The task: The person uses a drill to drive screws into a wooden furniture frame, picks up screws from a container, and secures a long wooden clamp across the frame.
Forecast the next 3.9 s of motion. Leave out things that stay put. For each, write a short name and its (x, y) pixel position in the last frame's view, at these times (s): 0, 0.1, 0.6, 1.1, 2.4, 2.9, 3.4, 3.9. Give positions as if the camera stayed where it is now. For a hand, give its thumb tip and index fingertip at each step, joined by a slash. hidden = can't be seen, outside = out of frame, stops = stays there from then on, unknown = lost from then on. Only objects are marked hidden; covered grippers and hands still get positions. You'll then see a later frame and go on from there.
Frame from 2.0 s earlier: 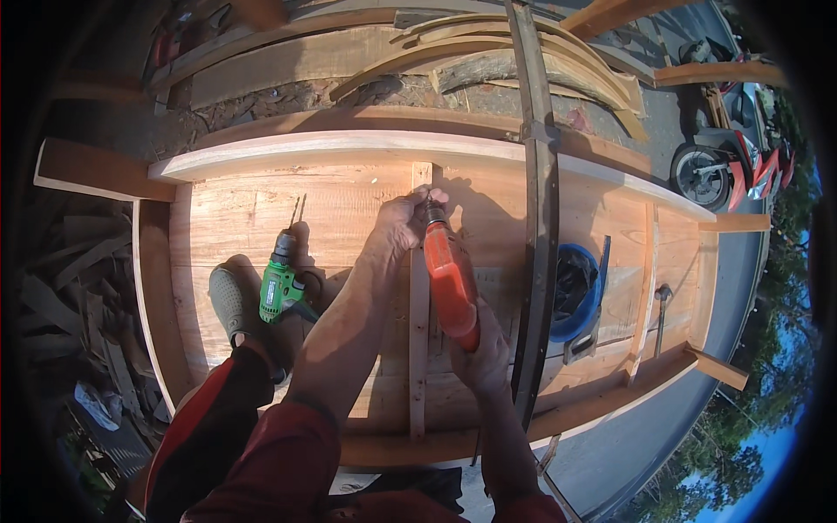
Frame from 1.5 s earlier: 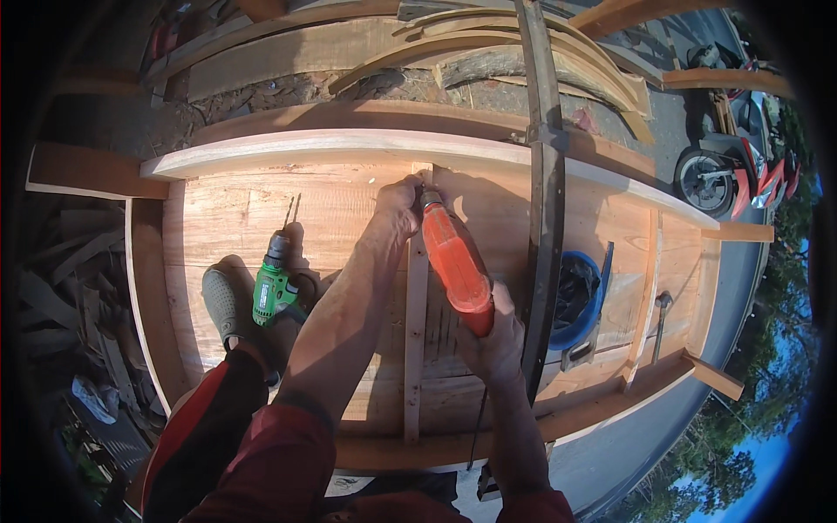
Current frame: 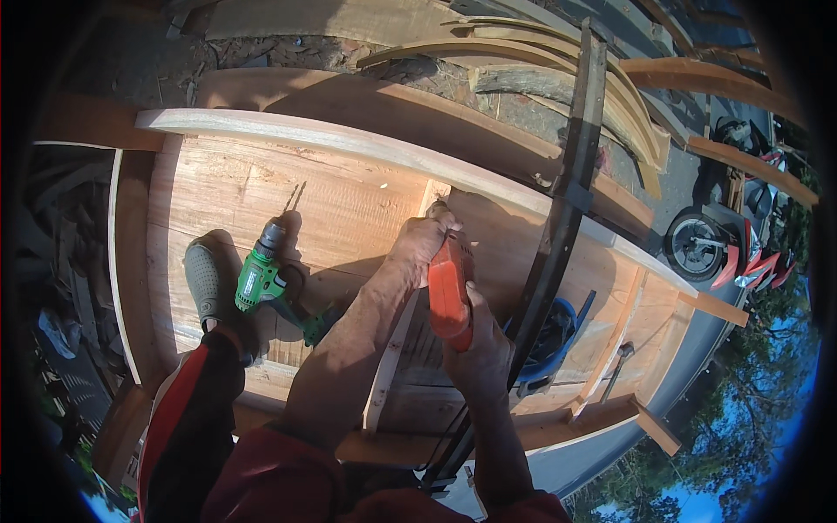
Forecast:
orange corded drill: (447, 285) (444, 286) (453, 280) (451, 286) (432, 250) (399, 449) (375, 465) (386, 474)
left hand: (458, 212)/(457, 226) (454, 215)/(453, 227) (456, 211)/(454, 219) (461, 233)/(454, 237) (437, 188)/(449, 201) (544, 382)/(548, 378) (521, 335)/(526, 330) (524, 379)/(522, 377)
right hand: (453, 326)/(469, 285) (452, 326)/(469, 283) (459, 318)/(478, 279) (447, 326)/(475, 289) (449, 302)/(473, 251) (391, 477)/(401, 437) (377, 497)/(369, 466) (387, 505)/(387, 475)

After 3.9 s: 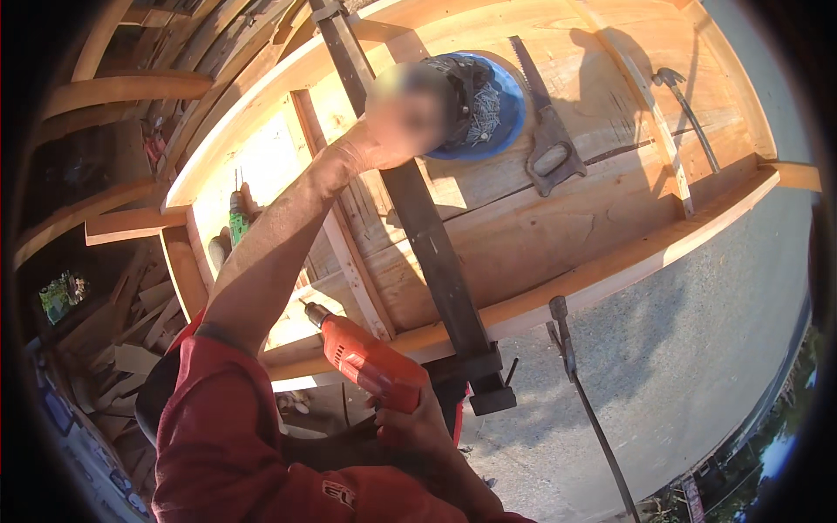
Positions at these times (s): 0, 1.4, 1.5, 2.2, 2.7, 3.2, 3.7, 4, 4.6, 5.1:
orange corded drill: (373, 363) (338, 289) (348, 293) (360, 298) (367, 286) (361, 283) (343, 287) stops
left hand: (427, 136)/(419, 135) (385, 325)/(389, 320) (393, 325)/(395, 319) (396, 332)/(400, 327) (396, 332)/(395, 328) (399, 331)/(398, 322) (398, 333)/(396, 319) (357, 319)/(363, 298) (314, 245)/(335, 240) (315, 255)/(336, 247)
right hand: (382, 413)/(387, 371) (362, 304)/(352, 265) (374, 312)/(355, 259) (379, 314)/(376, 268) (391, 294)/(380, 260) (380, 290)/(370, 258) (358, 288)/(355, 262) (355, 287)/(352, 249) (364, 283)/(370, 277) (353, 287)/(356, 267)

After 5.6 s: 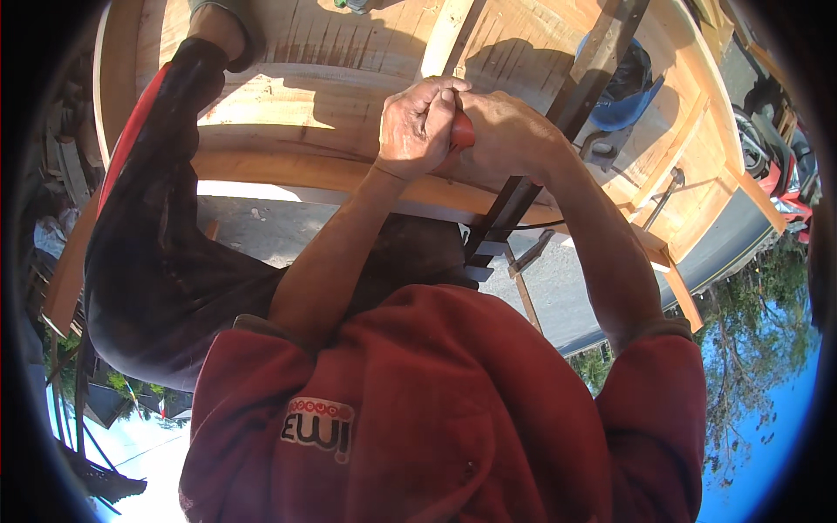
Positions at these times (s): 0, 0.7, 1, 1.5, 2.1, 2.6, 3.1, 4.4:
orange corded drill: (459, 131) (452, 108) (449, 103) (440, 105) (442, 103) (516, 105) (485, 167) (481, 154)
left hand: (448, 90)/(464, 89) (437, 71)/(451, 67) (429, 66)/(445, 61) (422, 66)/(436, 61) (424, 69)/(438, 64) (346, 111)/(362, 108) (438, 115)/(464, 121) (444, 106)/(460, 114)
right hand: (473, 143)/(466, 113) (474, 130)/(463, 112) (476, 126)/(463, 106) (466, 121)/(466, 110) (466, 134)/(451, 103) (531, 167)/(534, 105) (485, 213)/(517, 166) (478, 199)/(502, 145)

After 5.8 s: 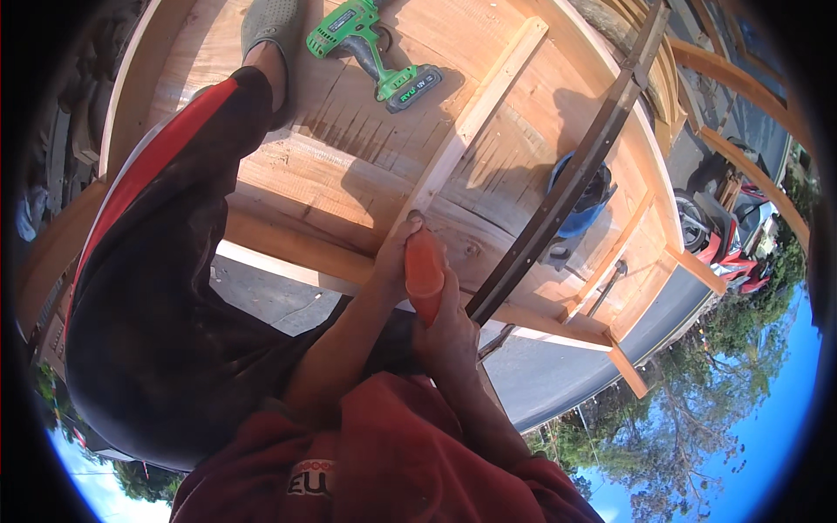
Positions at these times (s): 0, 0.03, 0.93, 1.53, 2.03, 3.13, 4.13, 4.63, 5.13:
orange corded drill: (425, 269) (422, 266) (448, 279) (525, 209) (516, 173) (528, 202) (482, 190) (532, 197) (581, 154)
left hand: (421, 224)/(436, 239) (420, 221)/(436, 237) (435, 228)/(448, 242) (506, 151)/(509, 170) (480, 123)/(499, 134) (508, 151)/(505, 170) (469, 144)/(488, 160) (510, 145)/(503, 169) (554, 93)/(552, 120)
right hand: (423, 315)/(454, 270) (421, 313)/(450, 263) (444, 322)/(481, 277) (515, 245)/(553, 213) (526, 202)/(547, 145) (515, 234)/(543, 204) (485, 226)/(518, 183) (518, 222)/(539, 199) (571, 188)/(599, 168)

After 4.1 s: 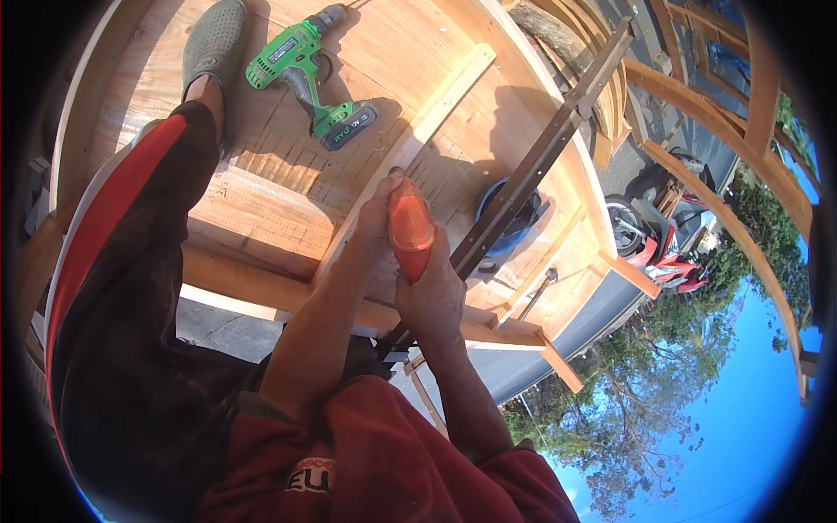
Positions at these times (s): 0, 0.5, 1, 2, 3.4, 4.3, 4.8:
orange corded drill: (409, 228) (458, 231) (508, 194) (502, 130) (486, 167) (482, 129) (499, 168)
left hand: (400, 178)/(418, 193) (440, 178)/(433, 197) (488, 134)/(483, 156) (465, 89)/(486, 99) (469, 114)/(484, 129) (455, 85)/(482, 100) (480, 120)/(476, 139)
right hand: (411, 266)/(443, 225) (442, 260)/(464, 235) (494, 231)/(525, 208) (509, 152)/(530, 119) (473, 195)/(511, 167) (476, 149)/(517, 118) (488, 195)/(514, 170)

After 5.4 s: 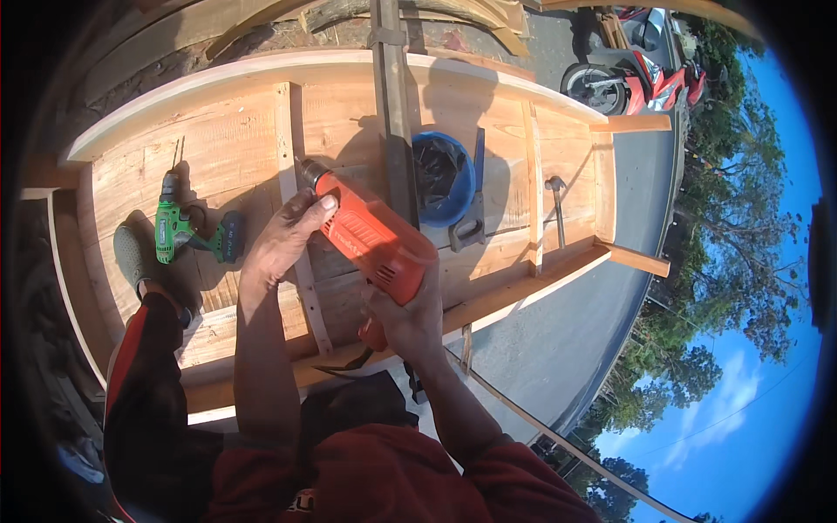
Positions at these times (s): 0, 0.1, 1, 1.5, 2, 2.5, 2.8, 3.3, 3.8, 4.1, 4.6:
orange corded drill: (377, 242) (419, 291) hidden hidden (377, 423) (375, 424) (373, 424) (376, 423) (374, 422) (379, 420) (394, 421)
left hand: (336, 193)/(339, 196) (367, 266)/(358, 264) (429, 145)/(435, 136) (409, 187)/(413, 176) (426, 182)/(433, 179) (418, 184)/(421, 183) (416, 181)/(422, 179) (411, 185)/(413, 181) (413, 185)/(416, 178) (415, 188)/(416, 182) (455, 203)/(452, 195)
right hand: (372, 286)/(413, 236) (422, 342)/(429, 300) unknown

